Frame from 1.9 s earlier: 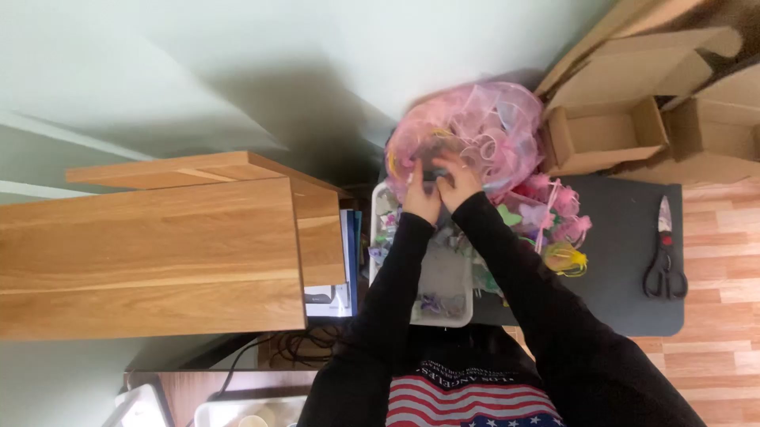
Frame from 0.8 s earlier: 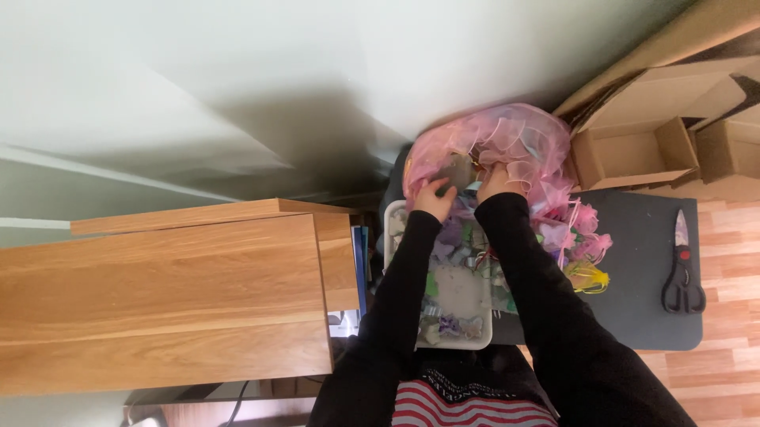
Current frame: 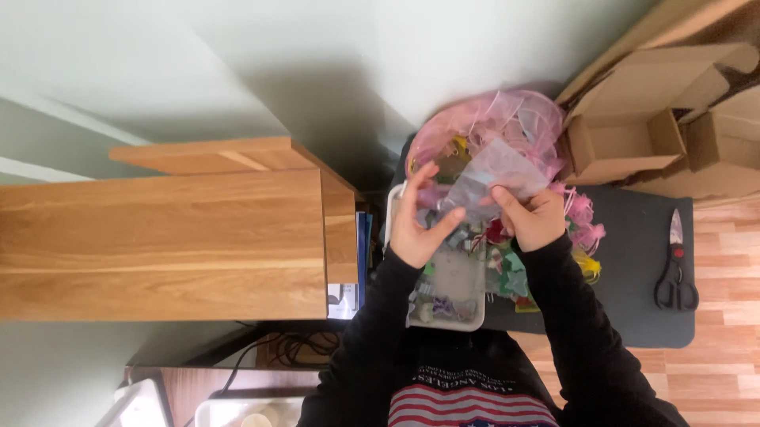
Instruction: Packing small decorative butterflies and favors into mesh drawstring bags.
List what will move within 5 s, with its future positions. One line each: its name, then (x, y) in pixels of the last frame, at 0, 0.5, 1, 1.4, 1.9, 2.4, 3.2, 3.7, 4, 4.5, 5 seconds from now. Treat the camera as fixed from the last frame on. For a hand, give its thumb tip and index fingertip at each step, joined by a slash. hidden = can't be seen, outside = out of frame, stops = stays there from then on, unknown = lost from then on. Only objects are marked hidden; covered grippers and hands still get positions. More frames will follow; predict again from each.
gray mesh drawstring bag: (493, 180) (437, 254) (423, 288) (420, 288) (425, 281) (426, 278) (411, 269) (412, 267) (413, 266) (418, 266) (422, 275)
light blue butterfly favor: hidden hidden hidden hidden hidden hidden hidden hidden (451, 246) (453, 242) (435, 265)
left hand: (458, 210)/(431, 166) (421, 270)/(419, 272) (419, 273)/(421, 276) (416, 271)/(418, 280) (417, 280)/(414, 290) (419, 281)/(420, 288) (429, 283)/(407, 257) (428, 282)/(404, 254) (428, 281)/(404, 253) (434, 281)/(412, 252) (433, 280)/(416, 253)
right hand: (498, 193)/(492, 194) (452, 255)/(485, 225) (429, 281)/(428, 274) (421, 287)/(423, 273) (440, 271)/(445, 269) (428, 284)/(423, 274) (444, 254)/(447, 245) (460, 243)/(452, 234) (462, 246)/(456, 241) (469, 254)/(467, 235) (447, 265)/(454, 267)

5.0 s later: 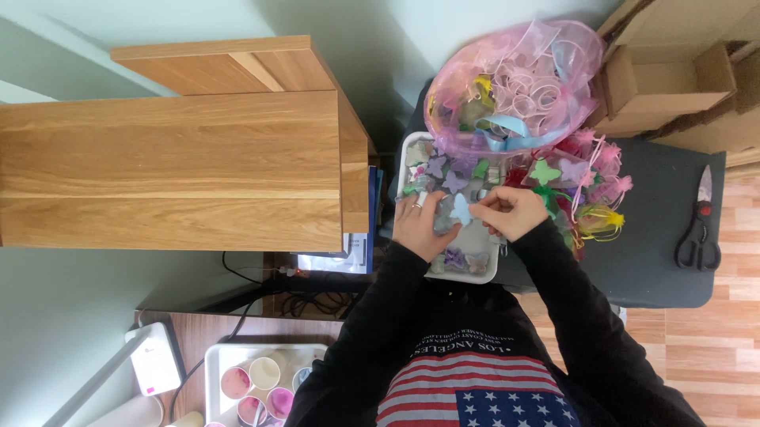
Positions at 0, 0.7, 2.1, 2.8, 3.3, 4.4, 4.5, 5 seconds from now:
gray mesh drawstring bag: (446, 219) (465, 242) (455, 250) (452, 231) (463, 211) (433, 193) stops
light blue butterfly favor: (461, 210) (457, 233) (463, 238) (454, 233) (453, 223) hidden hidden hidden
left hand: (458, 225)/(443, 195) (462, 245)/(456, 206) (449, 211)/(451, 207) (445, 208)/(445, 206) (469, 247)/(456, 196) (432, 212)/(429, 196) (427, 210)/(423, 194) (428, 210)/(423, 193)
right hand: (473, 210)/(480, 213) (463, 231)/(470, 228) (472, 228)/(469, 221) (456, 248)/(459, 228) (466, 223)/(471, 205) (491, 183)/(491, 174) (481, 195)/(481, 184) (488, 188)/(498, 180)

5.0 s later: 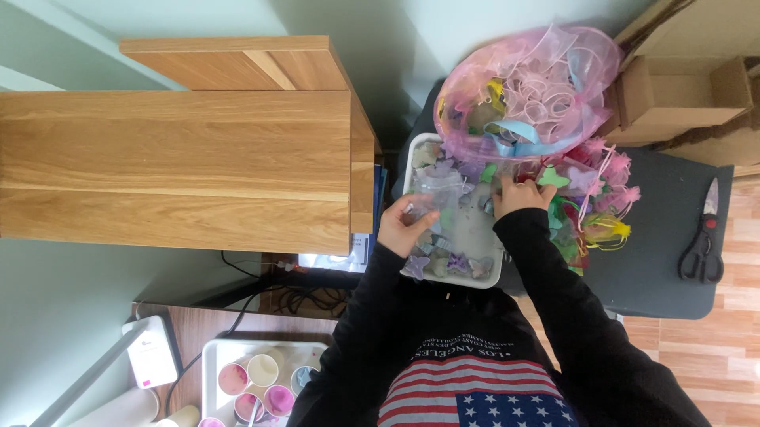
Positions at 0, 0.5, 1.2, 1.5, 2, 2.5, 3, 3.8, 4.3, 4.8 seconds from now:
gray mesh drawstring bag: (438, 195) (440, 198) (456, 211) (461, 219) (468, 221) (465, 224) (462, 230) (462, 238) (462, 243) (462, 237)
green butterfly favor: hidden hidden (492, 183) (506, 173) (512, 173) (508, 187) (489, 205) (480, 216) (473, 226) (461, 205)
left hand: (436, 216)/(432, 199) (439, 218)/(433, 200) (448, 231)/(441, 204) (452, 237)/(447, 204) (452, 241)/(450, 207) (449, 244)/(448, 207) (450, 249)/(451, 209) (460, 248)/(461, 227) (464, 233)/(464, 220) (457, 220)/(457, 206)
right hand: (495, 194)/(505, 187) (493, 181)/(503, 189) (489, 193)/(502, 197) (515, 186)/(516, 172) (532, 184)/(526, 161) (515, 194)/(524, 177) (494, 221)/(502, 194) (490, 218)/(499, 201) (483, 223)/(485, 214) (468, 227)/(468, 189)

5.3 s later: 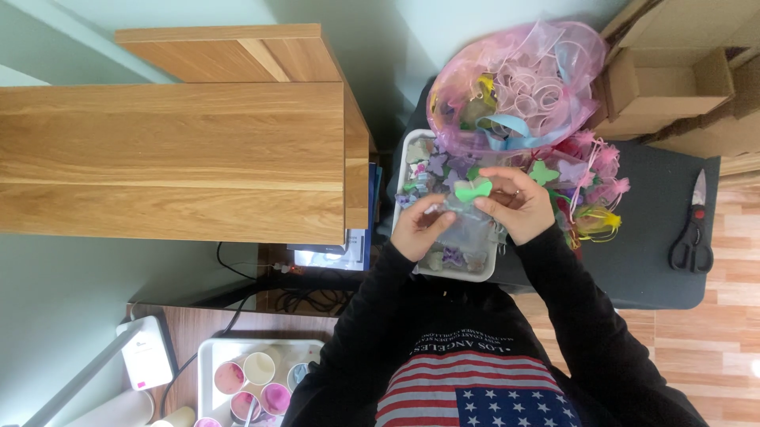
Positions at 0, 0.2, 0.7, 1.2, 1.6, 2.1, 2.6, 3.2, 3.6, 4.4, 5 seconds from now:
gray mesh drawstring bag: (464, 222) (465, 222) (465, 221) (465, 223) (466, 230) (467, 231) (465, 237) (462, 244) (458, 242) (452, 231) (447, 228)
green butterfly favor: (473, 190) (474, 190) (475, 192) (475, 194) (472, 199) (478, 203) (498, 186) (472, 212) (474, 219) (455, 218) (446, 217)
left hand: (452, 218)/(454, 200) (452, 223)/(449, 201) (455, 229)/(457, 199) (456, 231)/(453, 219) (457, 231)/(448, 231) (457, 237)/(459, 226) (459, 247)/(462, 240) (454, 248)/(452, 240) (449, 253)/(449, 241) (441, 239)/(441, 232) (434, 240)/(436, 233)
right hand: (479, 204)/(483, 172) (481, 205)/(483, 172) (482, 206)/(486, 174) (482, 207)/(484, 175) (479, 212)/(480, 182) (484, 215)/(486, 185) (500, 199)/(504, 176) (475, 222)/(476, 197) (478, 229)/(478, 206) (472, 221)/(450, 203) (466, 221)/(453, 212)

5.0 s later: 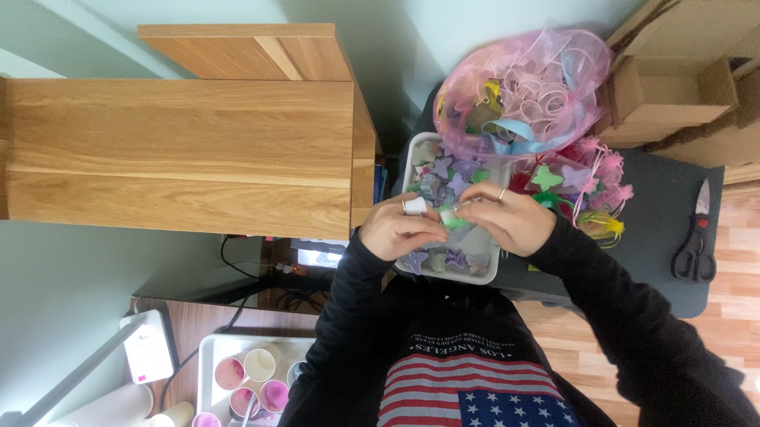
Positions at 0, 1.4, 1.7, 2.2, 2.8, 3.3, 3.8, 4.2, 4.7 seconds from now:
gray mesh drawstring bag: (454, 229) (451, 218) (448, 226) (445, 227) (464, 223) (467, 221) (472, 220) (478, 196) (520, 219)
green butterfly favor: (452, 218) (451, 215) (447, 222) (435, 228) (456, 223) (466, 228) (466, 225) hidden hidden
left hand: (440, 240)/(443, 233) (445, 232)/(446, 222) (442, 229)/(444, 222) (437, 223)/(438, 214) (444, 221)/(441, 212) (450, 236)/(460, 205) (448, 219)/(442, 210) (448, 198)/(444, 196) (506, 209)/(506, 207)
right hand: (473, 222)/(460, 213) (467, 221)/(439, 182) (460, 228)/(448, 209) (456, 222)/(451, 204) (485, 208)/(482, 205) (491, 210)/(486, 206) (499, 212)/(492, 204) (542, 198)/(537, 190) (545, 212)/(545, 203)

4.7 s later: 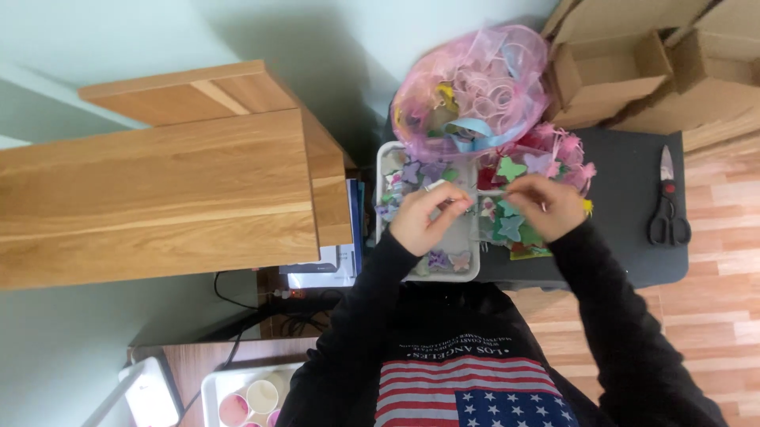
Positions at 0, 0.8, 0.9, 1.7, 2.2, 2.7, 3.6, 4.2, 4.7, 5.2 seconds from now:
gray mesh drawstring bag: (483, 211) (536, 234) (539, 233) (550, 243) (552, 240) (564, 239) (585, 237) stops
light blue butterfly favor: hidden hidden hidden (565, 227) (564, 229) (572, 228) (587, 227) stops
green butterfly favor: hidden (564, 232) (571, 229) (582, 248) (583, 245) hidden hidden hidden (570, 245) (570, 245)
white mesh drawstring bag: hidden hidden hidden hidden hidden hidden hidden (463, 131) (439, 202) (442, 233)
left hand: (464, 204)/(465, 202) (517, 197)/(520, 201) (530, 205)/(527, 209) (562, 222)/(555, 217) (554, 216)/(547, 210) (481, 162)/(480, 143) (450, 113)/(412, 103) (465, 147)/(466, 143) (438, 208)/(443, 209) (441, 227)/(430, 237)
right hand: (512, 200)/(511, 191) (544, 260)/(542, 225) (547, 257)/(557, 225) (568, 245)/(552, 233) (584, 236)/(571, 222) (492, 170)/(490, 159) (449, 115)/(444, 100) (473, 153)/(475, 140) (451, 231)/(443, 217) (447, 226)/(452, 226)

